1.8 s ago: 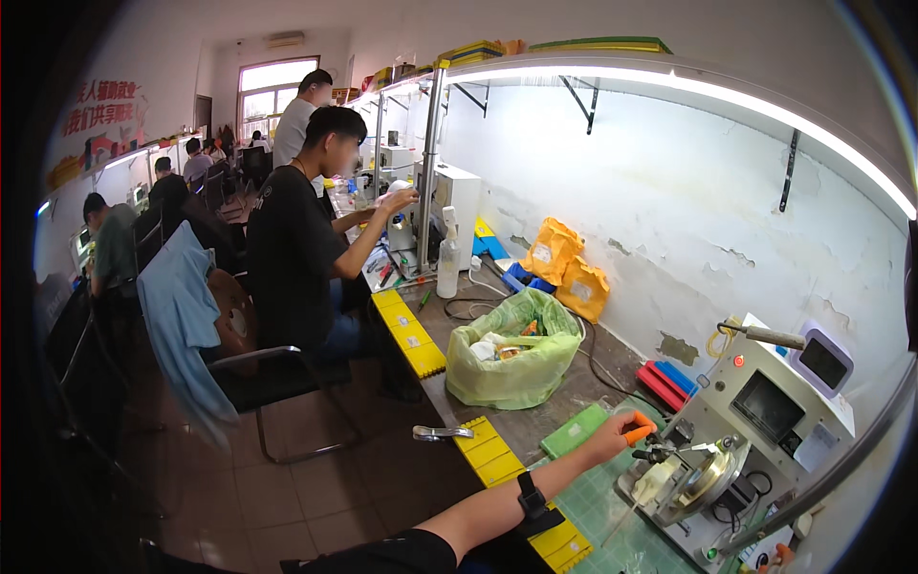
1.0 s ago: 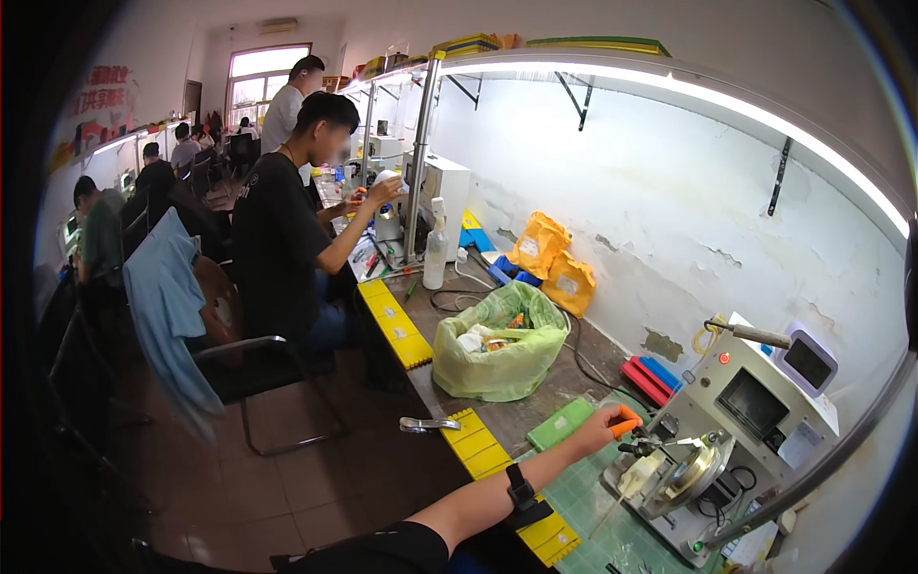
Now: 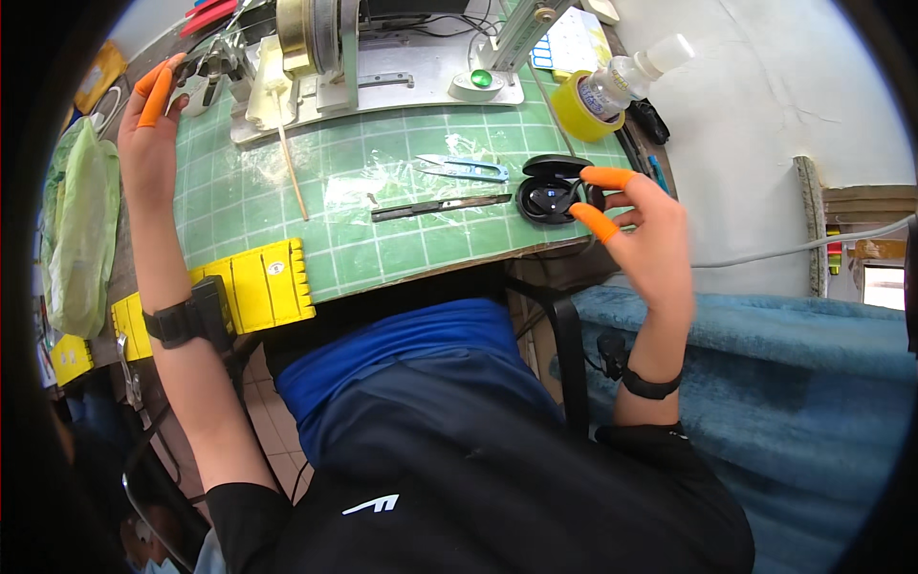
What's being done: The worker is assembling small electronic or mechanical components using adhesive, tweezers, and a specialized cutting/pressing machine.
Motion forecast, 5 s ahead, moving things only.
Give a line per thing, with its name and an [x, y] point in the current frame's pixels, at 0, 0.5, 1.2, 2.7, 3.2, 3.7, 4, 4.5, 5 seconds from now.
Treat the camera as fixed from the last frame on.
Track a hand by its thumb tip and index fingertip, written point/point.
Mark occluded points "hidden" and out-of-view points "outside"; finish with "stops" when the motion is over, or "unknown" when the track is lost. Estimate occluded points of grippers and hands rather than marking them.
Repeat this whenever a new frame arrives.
black ear-hook earbud: [577, 195] [574, 198] [578, 221] [565, 199] [567, 200] [565, 198] [566, 195] hidden hidden
left hand: [163, 94]/[168, 63] [152, 103]/[159, 67] [149, 105]/[155, 73] [161, 111]/[163, 67] [161, 104]/[164, 67] [161, 105]/[165, 66] [165, 103]/[168, 66] [163, 105]/[168, 65] [199, 75]/[202, 59]
right hand: [581, 210]/[593, 180] [574, 208]/[587, 186] [581, 215]/[597, 189] [573, 214]/[574, 186] [568, 215]/[571, 189] [561, 204]/[577, 189] [568, 207]/[584, 188] [560, 202]/[576, 188] [586, 246]/[559, 157]

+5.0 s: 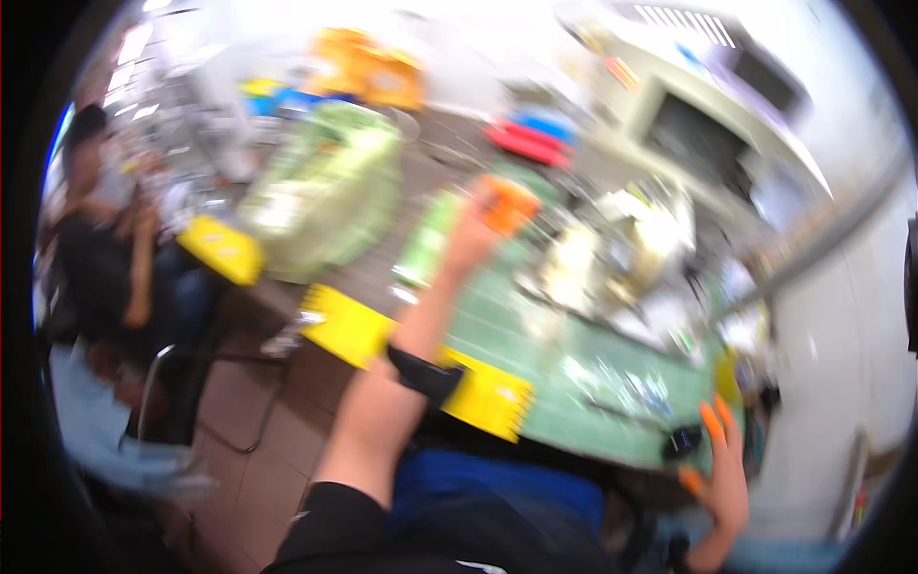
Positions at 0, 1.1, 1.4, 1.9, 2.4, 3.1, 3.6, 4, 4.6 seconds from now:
left hand: [516, 208]/[523, 196] [536, 206]/[538, 197] [532, 204]/[536, 196] [533, 206]/[537, 198] [536, 203]/[539, 197] [537, 203]/[537, 197] [536, 209]/[537, 200] [511, 209]/[518, 199] [520, 209]/[526, 200]
right hand: [691, 475]/[706, 410] [700, 433]/[703, 420] [712, 426]/[720, 405] [709, 423]/[719, 396] [697, 416]/[695, 404] [693, 424]/[686, 412] [695, 418]/[702, 401] [681, 456]/[710, 417] [784, 344]/[788, 335]

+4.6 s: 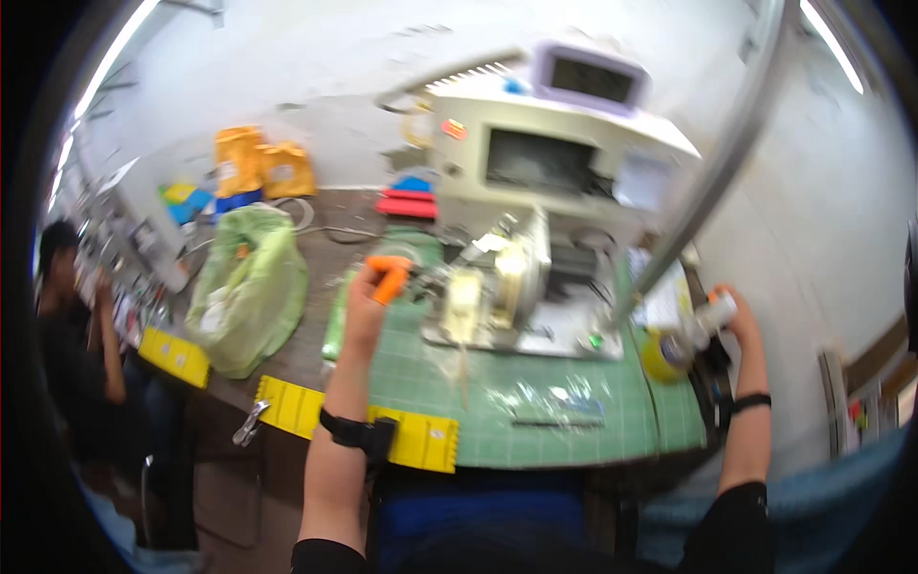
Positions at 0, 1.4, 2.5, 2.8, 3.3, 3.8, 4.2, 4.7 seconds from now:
blue-handled thread snips: [574, 403] [571, 398] [450, 308] [448, 307] [448, 304] [489, 385] [526, 454] [576, 433]
left hand: [399, 274]/[403, 264] [433, 276]/[433, 271] [427, 281]/[428, 270] [427, 285]/[428, 276] [427, 273]/[429, 263] [435, 269]/[435, 264] [299, 269]/[310, 261] [308, 369]/[318, 347]
right hand: [711, 298]/[712, 288] [580, 406]/[581, 384] [472, 302]/[421, 319] [472, 300]/[437, 308] [470, 297]/[439, 309] [468, 404]/[459, 445] [538, 447]/[518, 469] [568, 455]/[560, 440]

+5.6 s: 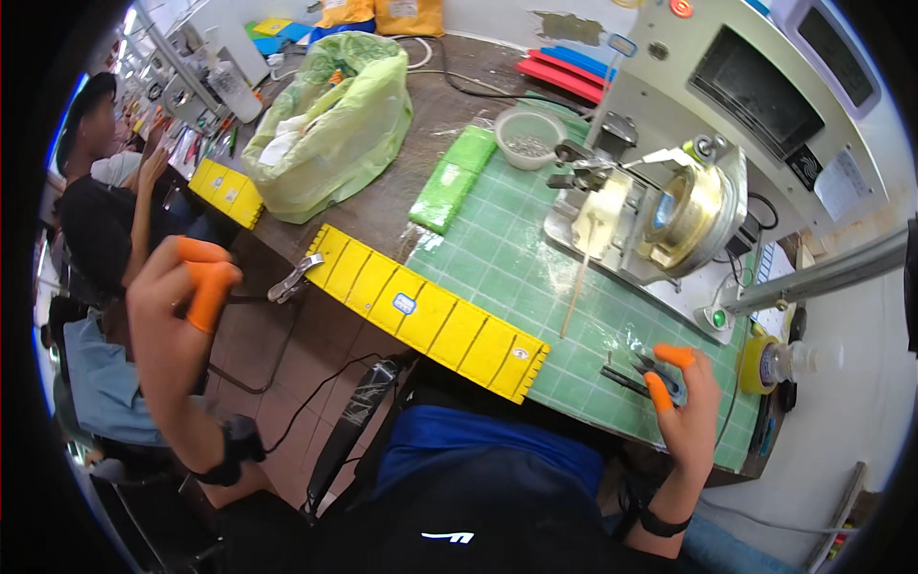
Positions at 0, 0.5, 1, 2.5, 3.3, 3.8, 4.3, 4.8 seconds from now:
left hand: [236, 287]/[238, 281] [509, 436]/[505, 420] [488, 426]/[494, 397] [514, 423]/[520, 396] [545, 426]/[555, 393] [544, 396]/[531, 375] [535, 386]/[567, 374] [557, 423]/[617, 413]
right hand: [655, 379]/[663, 352] [531, 438]/[514, 380] [512, 471]/[486, 399] [499, 443]/[493, 403] [568, 413]/[572, 371] [564, 389]/[573, 345] [566, 405]/[572, 364] [610, 398]/[601, 360]

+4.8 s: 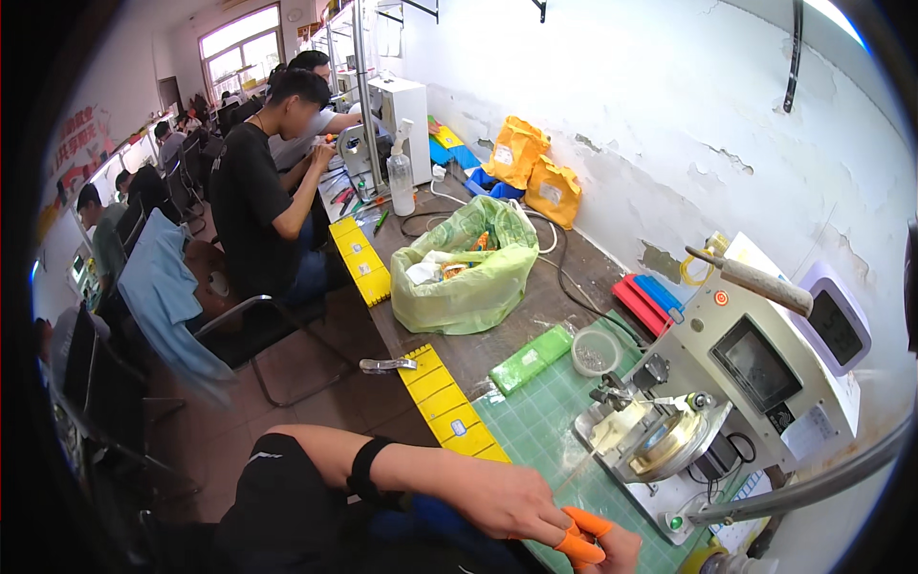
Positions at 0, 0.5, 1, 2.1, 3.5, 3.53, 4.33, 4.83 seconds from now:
left hand: [528, 538]/[569, 545] [548, 557]/[586, 554] [562, 548]/[579, 537] [597, 408]/[615, 392] [609, 403]/[629, 389] [610, 405]/[627, 392] [635, 410]/[633, 399] [626, 438]/[634, 431]
right hand: [569, 536]/[575, 511] [574, 535]/[580, 510] [561, 512]/[577, 471] [620, 444]/[629, 427] [643, 423]/[645, 414] [643, 422]/[645, 414] [639, 422]/[641, 413] [641, 463]/[631, 446]

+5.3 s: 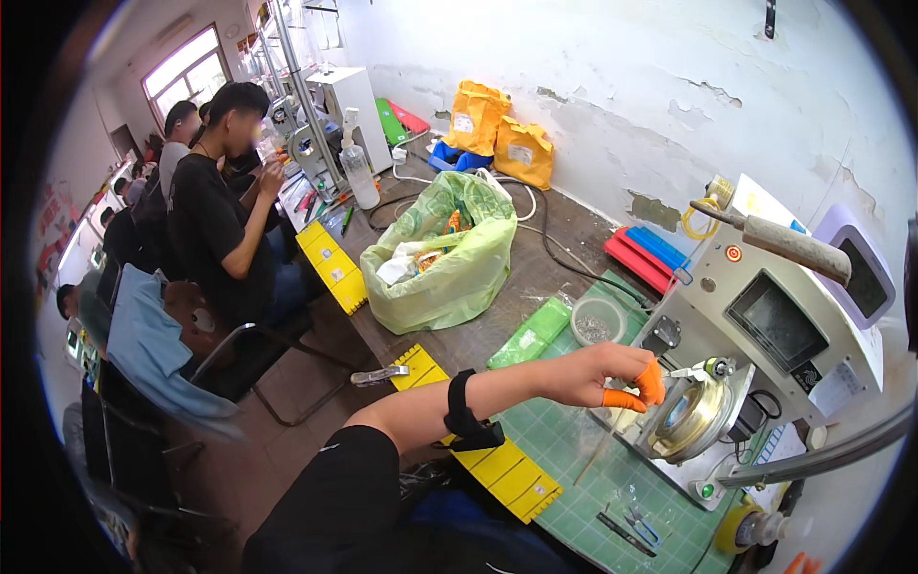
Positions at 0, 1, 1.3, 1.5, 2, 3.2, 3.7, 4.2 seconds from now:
white glue bottle with teal nozzle: hidden [806, 492] [762, 423] [764, 422] [743, 415] hidden hidden hidden
right hand: [801, 554]/[816, 556] [825, 535]/[843, 457] [785, 418]/[792, 389] [769, 421]/[799, 401] [761, 415]/[766, 382] [800, 549]/[812, 537] [642, 544]/[651, 534] [615, 551]/[623, 542]

